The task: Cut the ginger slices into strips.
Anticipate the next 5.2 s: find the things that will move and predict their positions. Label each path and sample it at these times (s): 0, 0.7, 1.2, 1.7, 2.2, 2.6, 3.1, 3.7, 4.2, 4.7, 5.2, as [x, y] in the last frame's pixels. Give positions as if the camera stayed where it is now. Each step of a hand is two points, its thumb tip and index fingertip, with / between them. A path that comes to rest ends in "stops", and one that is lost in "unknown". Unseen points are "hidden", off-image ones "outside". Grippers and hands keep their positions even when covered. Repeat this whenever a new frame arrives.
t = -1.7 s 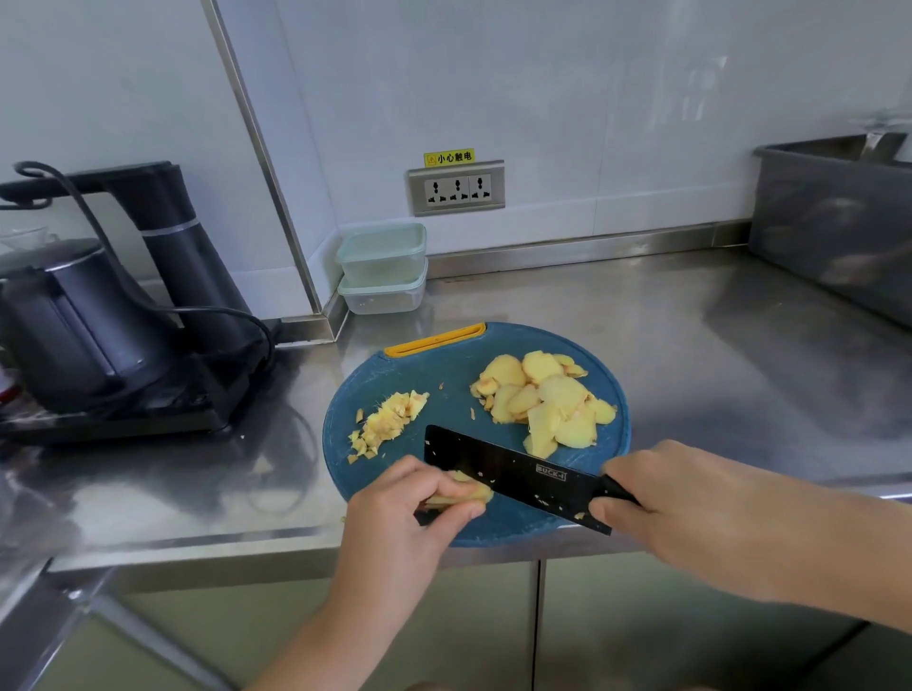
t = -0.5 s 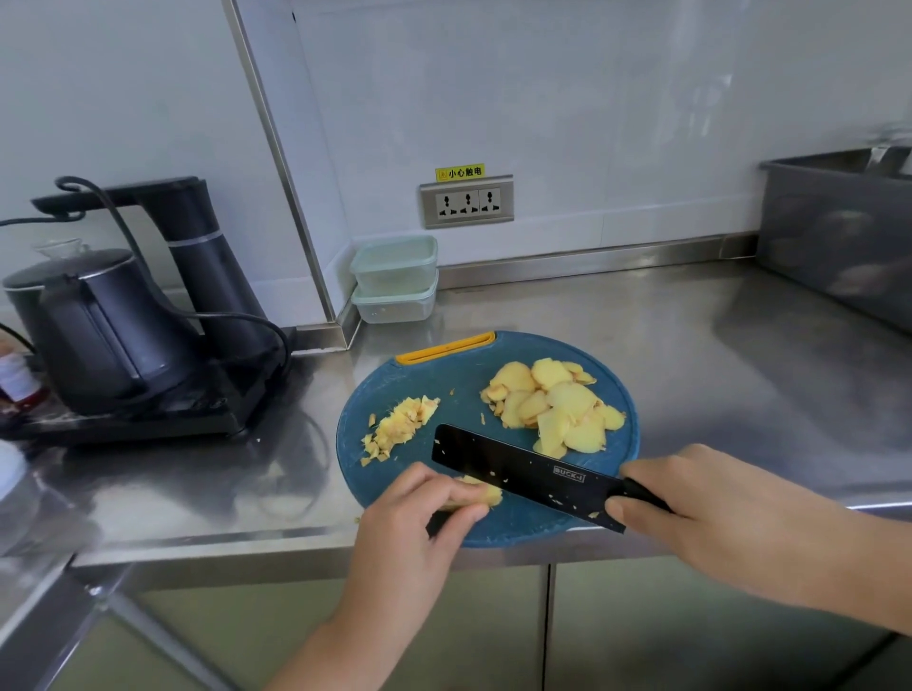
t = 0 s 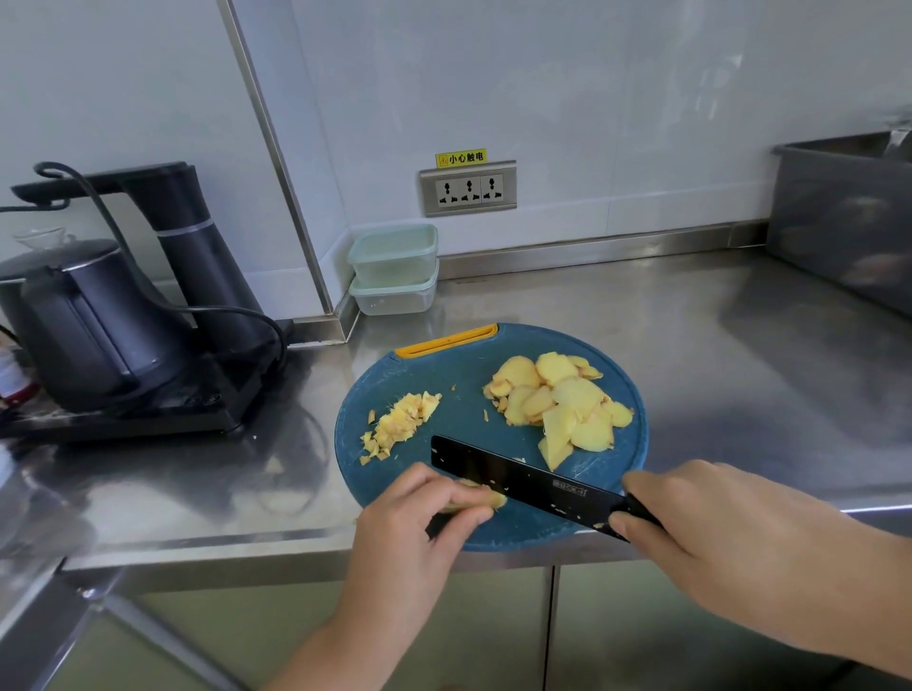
black kitchen knife: [549, 492] [545, 481] [539, 482] [533, 488] [524, 480] [548, 488] [541, 487] [536, 485] [512, 485] [528, 479] [522, 490]
left hand: [490, 509]/[497, 495] [482, 513]/[493, 496] [482, 514]/[494, 500] [484, 516]/[493, 500] [490, 520]/[500, 500] [484, 526]/[483, 505] [482, 522]/[472, 518] [486, 515]/[475, 513] [486, 512]/[483, 508] [481, 514]/[472, 515] [476, 518]/[473, 519]
right hand: [596, 503]/[647, 525] [594, 499]/[643, 531] [593, 498]/[649, 528] [588, 501]/[637, 528] [577, 503]/[609, 522] [596, 508]/[640, 539] [596, 503]/[650, 531] [585, 500]/[638, 526] [563, 500]/[603, 524] [582, 499]/[622, 527] [572, 504]/[624, 534]

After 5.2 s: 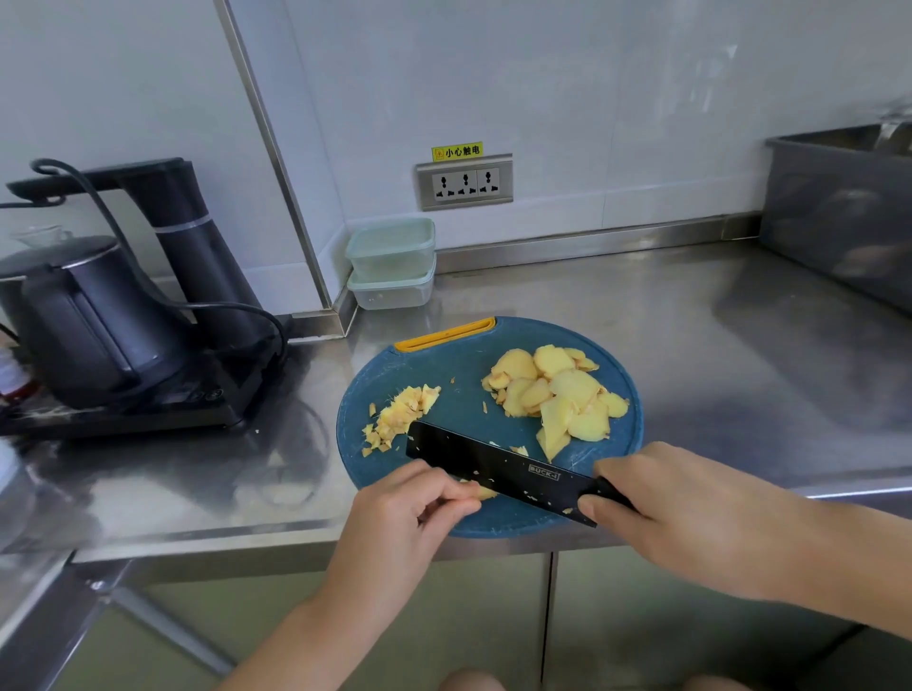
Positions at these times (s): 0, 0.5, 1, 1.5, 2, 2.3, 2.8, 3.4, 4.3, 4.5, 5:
black kitchen knife: [522, 479] [496, 476] [511, 456] [509, 473] [503, 476] [502, 473] [525, 484] [520, 473] [506, 481] [487, 480] [511, 477]
right hand: [571, 492]/[621, 519] [546, 486]/[589, 510] [560, 474]/[603, 493] [558, 485]/[606, 514] [549, 485]/[595, 512] [549, 482]/[596, 511] [576, 498]/[621, 523] [570, 485]/[617, 512] [554, 492]/[598, 518] [535, 487]/[573, 512] [554, 493]/[593, 517]

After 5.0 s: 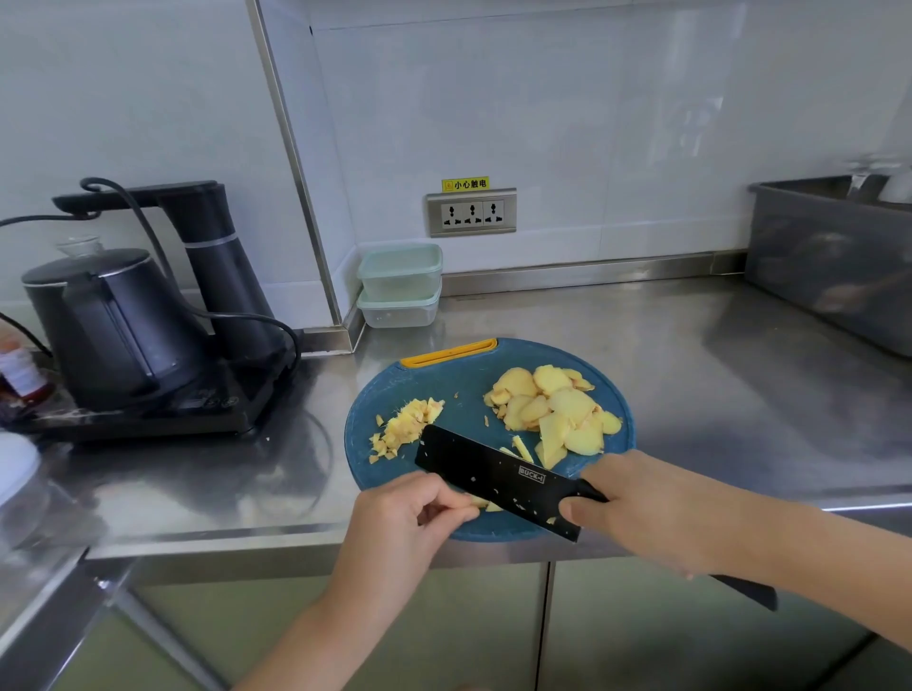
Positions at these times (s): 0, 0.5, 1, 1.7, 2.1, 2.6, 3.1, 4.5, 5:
black kitchen knife: [513, 486] [492, 481] [527, 479] [523, 485] [485, 483] [515, 417] [528, 441] [586, 390] [582, 399]
small stack of ginger slices: [480, 503] [482, 496] [483, 493] [481, 499] [481, 498] [515, 471] [513, 473] [498, 453] [436, 428]
left hand: [478, 513]/[474, 517] [480, 507]/[479, 506] [477, 509]/[478, 506] [478, 509]/[479, 512] [478, 508]/[484, 510] [436, 470]/[435, 469] [549, 516]/[543, 417] [515, 447]/[504, 437] [437, 452]/[423, 431]
right hand: [553, 501]/[590, 524] [537, 493]/[573, 519] [576, 493]/[613, 518] [567, 497]/[612, 523] [525, 493]/[562, 517] [553, 436]/[602, 459] [571, 425]/[561, 434] [616, 403]/[659, 416] [617, 412]/[660, 424]

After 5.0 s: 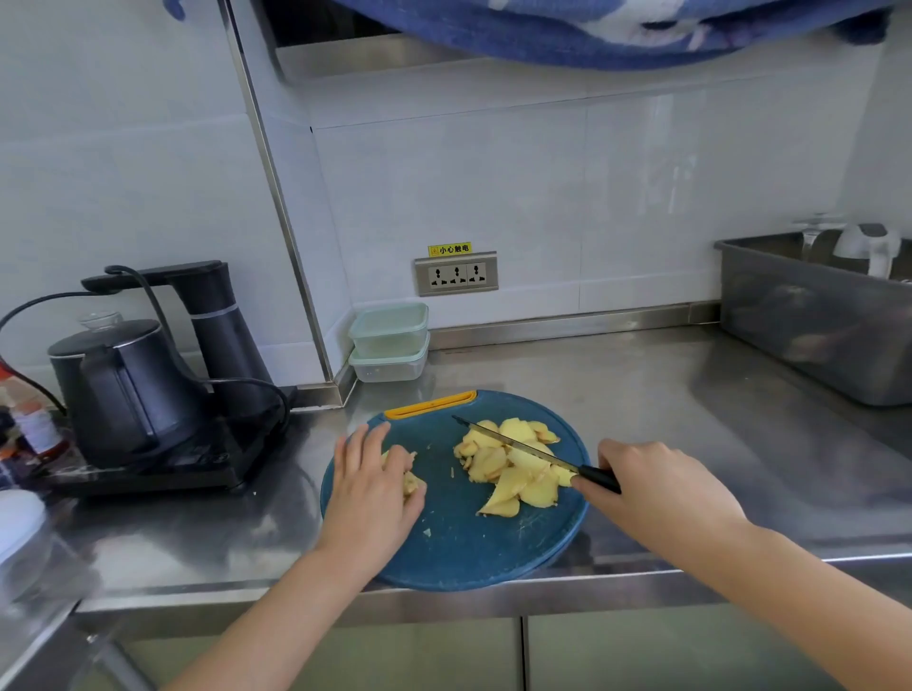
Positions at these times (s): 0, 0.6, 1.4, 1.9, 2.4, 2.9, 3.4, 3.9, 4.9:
black kitchen knife: [539, 453] [548, 419] [539, 424] [538, 425] [551, 413] stops
small stack of ginger slices: [410, 482] [365, 488] [365, 488] [365, 488] hidden hidden hidden hidden hidden
wedge-shaped ginger slice: [507, 490] [507, 490] [502, 500] [482, 520] [477, 525] [477, 525] [477, 525] [477, 525] [452, 518]
small ginger slice: hidden hidden hidden hidden [471, 474] [498, 464] [457, 474] [474, 514] hidden
left hand: [411, 505]/[398, 484] [463, 467]/[459, 445] [499, 510]/[497, 492] [488, 540]/[495, 521] [501, 503]/[493, 481] [502, 467]/[503, 450] [462, 482]/[467, 475] [486, 528]/[481, 521] [487, 532]/[455, 466]
right hand: [569, 466]/[611, 478] [579, 425]/[613, 439] [564, 440]/[594, 440] [564, 438]/[586, 437] [574, 434]/[602, 437] stops

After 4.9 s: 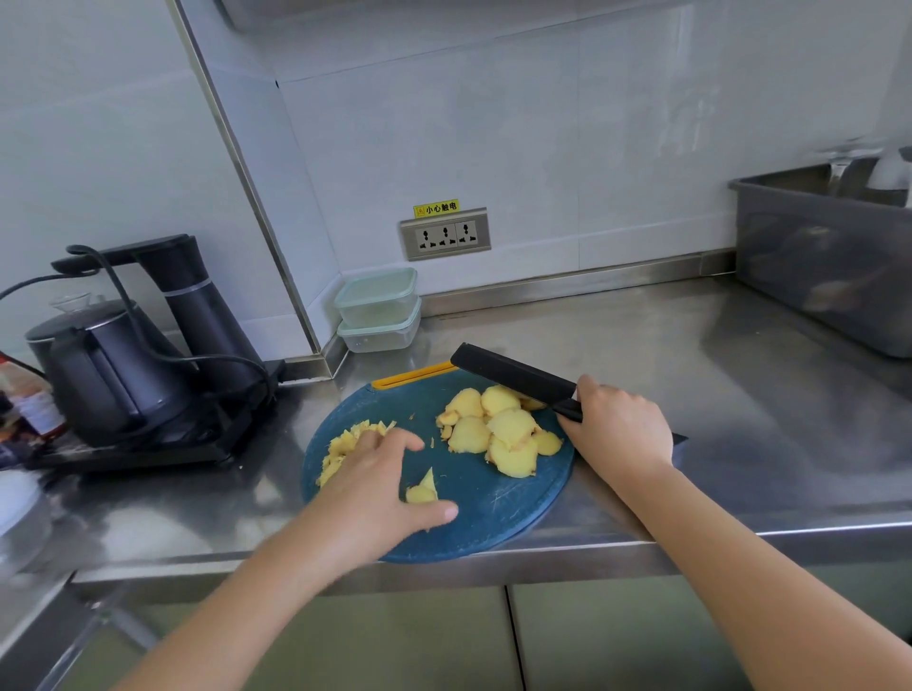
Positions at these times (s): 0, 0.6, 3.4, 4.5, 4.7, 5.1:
black kitchen knife: [533, 382] [515, 367] [453, 501] [460, 493] [452, 510] [452, 512]
wedge-shaped ginger slice: [423, 490] [426, 500] [425, 512] [420, 512] stops
left hand: [458, 504]/[429, 437] [435, 491]/[432, 472] [420, 542]/[430, 498] [421, 532]/[431, 493] [420, 533]/[432, 493] [421, 538]/[431, 500]
right hand: [558, 401]/[583, 399] [537, 405]/[578, 426] [498, 538]/[520, 556] [501, 564]/[513, 527] [474, 521]/[533, 560] [513, 561]/[488, 537]

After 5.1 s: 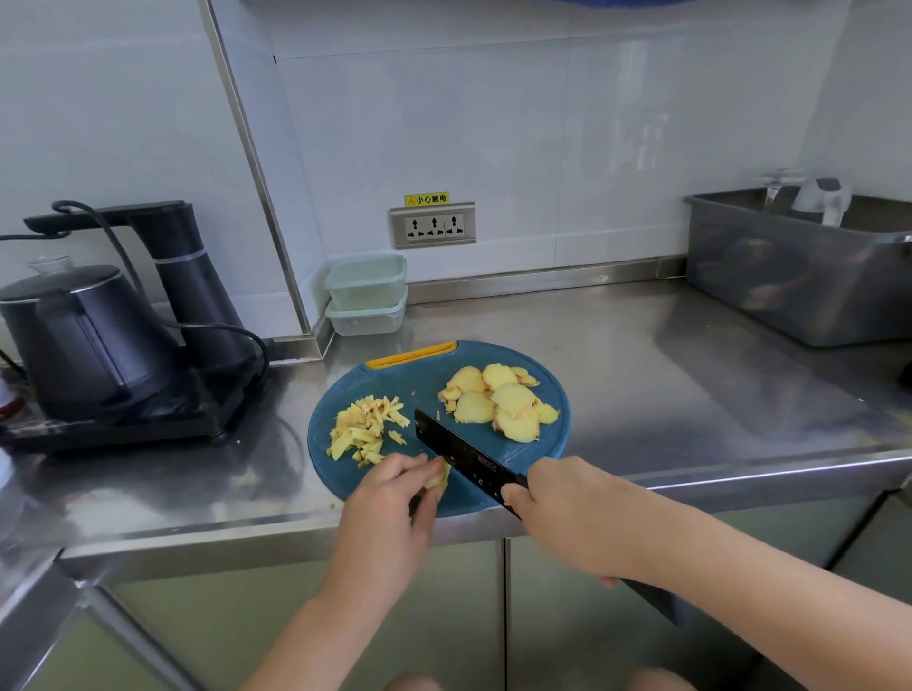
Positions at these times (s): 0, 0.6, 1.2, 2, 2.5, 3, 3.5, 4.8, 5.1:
right hand: [538, 505]/[510, 488] [535, 541]/[530, 507] [515, 474]/[556, 521] [525, 485]/[554, 519] [519, 494]/[537, 522] [509, 481]/[554, 528] [512, 485]/[549, 526] [521, 487]/[557, 530] [530, 480]/[559, 517]

